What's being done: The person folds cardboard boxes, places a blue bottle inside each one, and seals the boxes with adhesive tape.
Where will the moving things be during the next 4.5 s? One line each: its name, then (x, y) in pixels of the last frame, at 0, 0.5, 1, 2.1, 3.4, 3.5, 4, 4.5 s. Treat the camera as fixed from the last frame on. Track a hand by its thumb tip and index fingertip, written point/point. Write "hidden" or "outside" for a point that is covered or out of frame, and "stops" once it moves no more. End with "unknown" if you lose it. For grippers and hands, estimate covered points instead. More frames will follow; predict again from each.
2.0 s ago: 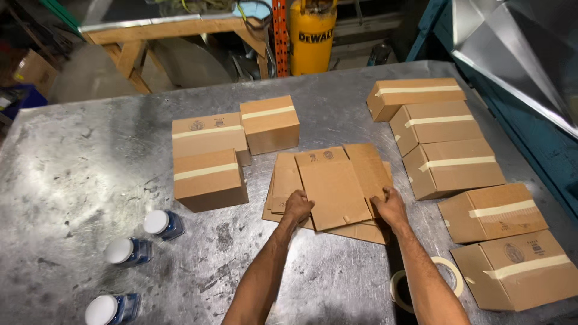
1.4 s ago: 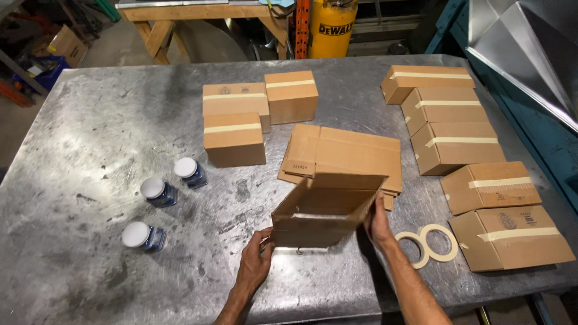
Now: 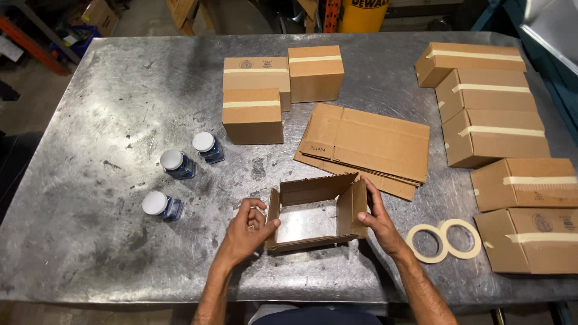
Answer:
masking tape roll: (426, 243) (426, 243) (426, 243) (426, 243) (426, 243) (426, 243) (420, 230) (355, 186)
left hand: (276, 227)/(264, 211) (272, 210)/(265, 208) (277, 208)/(269, 209) (288, 244)/(295, 219) (294, 215)/(298, 207) stops
right hand: (359, 213)/(365, 175) (353, 221)/(358, 185) (355, 211)/(362, 195) (346, 221)/(338, 201) (352, 233)/(347, 215) (382, 229)/(384, 211) (419, 246)/(425, 239) (371, 199)/(382, 186)

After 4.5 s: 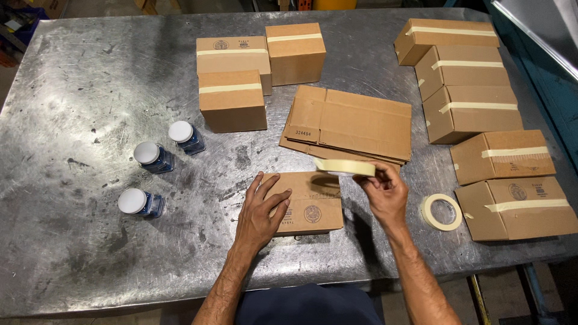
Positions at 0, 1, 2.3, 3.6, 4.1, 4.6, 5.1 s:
small cardboard box: (303, 203) (303, 211) (298, 209) (298, 206) (300, 205) (304, 207) (316, 205)
masking tape roll: (345, 168) (313, 181) (303, 191) (298, 194) (346, 187) (371, 203) (372, 203)
left hand: (287, 201)/(291, 193) (285, 177)/(286, 179) (254, 202)/(257, 203) (266, 200)/(260, 207) (268, 200)/(260, 208) (269, 200)/(262, 208) (274, 213)/(264, 202)
right hand: (361, 180)/(372, 167) (332, 189)/(337, 175) (318, 194)/(318, 188) (309, 197)/(310, 191) (343, 191)/(346, 175) (360, 207)/(358, 197) (362, 205)/(362, 197)

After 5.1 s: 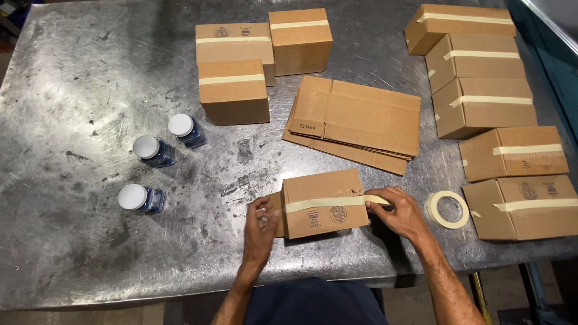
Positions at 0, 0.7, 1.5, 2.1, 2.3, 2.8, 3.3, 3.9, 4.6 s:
small cardboard box: (321, 204) (308, 205) (308, 205) (307, 204) (309, 205) (308, 203) (307, 202) (308, 205) (312, 205)
masking tape roll: (377, 201) (369, 199) (362, 201) (363, 199) (370, 202) (373, 202) (369, 197) (414, 210) (411, 218)
left hand: (277, 212)/(267, 199) (287, 207)/(274, 182) (307, 214)/(326, 206) (329, 213)/(338, 200) (333, 212)/(346, 203) (350, 197)/(347, 189) (350, 198)/(350, 196) (348, 199)/(346, 165) (311, 170)/(304, 164)
right hand: (368, 204)/(367, 194) (360, 197)/(360, 189) (352, 203)/(352, 197) (353, 201)/(353, 193) (360, 197)/(358, 194) (362, 197)/(358, 195) (357, 191)/(356, 192) (401, 220)/(409, 198) (365, 205)/(360, 206)

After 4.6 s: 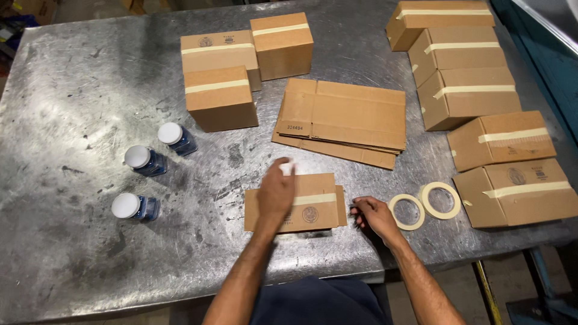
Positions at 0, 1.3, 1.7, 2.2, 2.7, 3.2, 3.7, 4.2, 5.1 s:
small cardboard box: (300, 203) (284, 203) (283, 205) (283, 203) (281, 205) (283, 204) (284, 203) (283, 202) (290, 200)
blue bottle with white lid: (177, 139) (177, 139) (177, 139) (177, 139) (177, 139) (177, 137) (189, 145) (280, 205) (286, 210)
left hand: (296, 168)/(291, 163) (223, 205)/(232, 197) (234, 218)/(219, 206) (259, 227)/(257, 216) (262, 243)/(261, 219) (181, 145)/(166, 120) (197, 150)/(176, 127) (287, 221)/(283, 195) (216, 192)/(223, 179)
right hand: (356, 201)/(352, 202) (350, 184)/(347, 178) (334, 200)/(343, 180) (316, 199)/(313, 181) (313, 180)/(305, 169) (317, 179)/(306, 170) (317, 179)/(307, 170) (316, 178)/(306, 170) (360, 177)/(355, 163)

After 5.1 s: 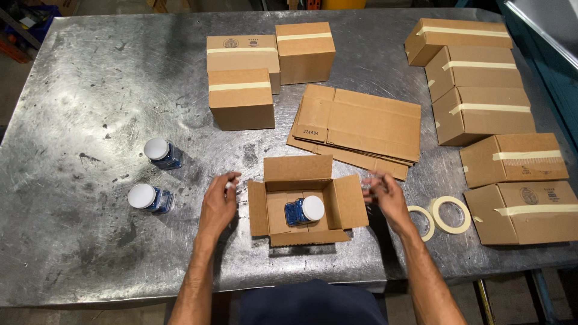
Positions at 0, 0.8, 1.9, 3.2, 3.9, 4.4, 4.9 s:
masking tape roll: (417, 223) (417, 223) (412, 223) (301, 191) (296, 197) (294, 198) (299, 201)
left hand: (233, 189)/(240, 176) (262, 212)/(274, 200) (277, 207)/(273, 202) (288, 193)/(279, 188) (274, 192)/(271, 192) (268, 197)/(261, 181) (273, 191)/(273, 196)
right hand: (375, 185)/(371, 171) (345, 228)/(329, 205) (409, 242)/(411, 231) (311, 200)/(311, 187) (306, 207)/(309, 195) (308, 209)/(309, 195) (305, 213)/(313, 189)

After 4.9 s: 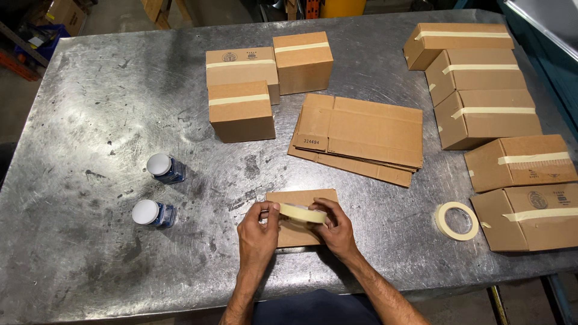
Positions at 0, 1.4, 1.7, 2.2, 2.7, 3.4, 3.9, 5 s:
masking tape roll: (302, 214) (309, 217) (314, 208) (367, 210) (362, 211) (366, 212) (369, 212) (418, 215)
left hand: (274, 205)/(275, 209) (264, 210)/(257, 213) (277, 213)/(264, 213) (277, 213)/(266, 214) (281, 216)/(277, 214) (328, 210)/(326, 208) (348, 208)/(331, 202) (347, 213)/(343, 175)
right hand: (308, 225)/(316, 201) (312, 211)/(317, 212) (320, 211)/(322, 204) (360, 208)/(356, 204) (352, 210)/(348, 206) (356, 211)/(352, 205) (358, 212)/(354, 202) (396, 216)/(401, 193)

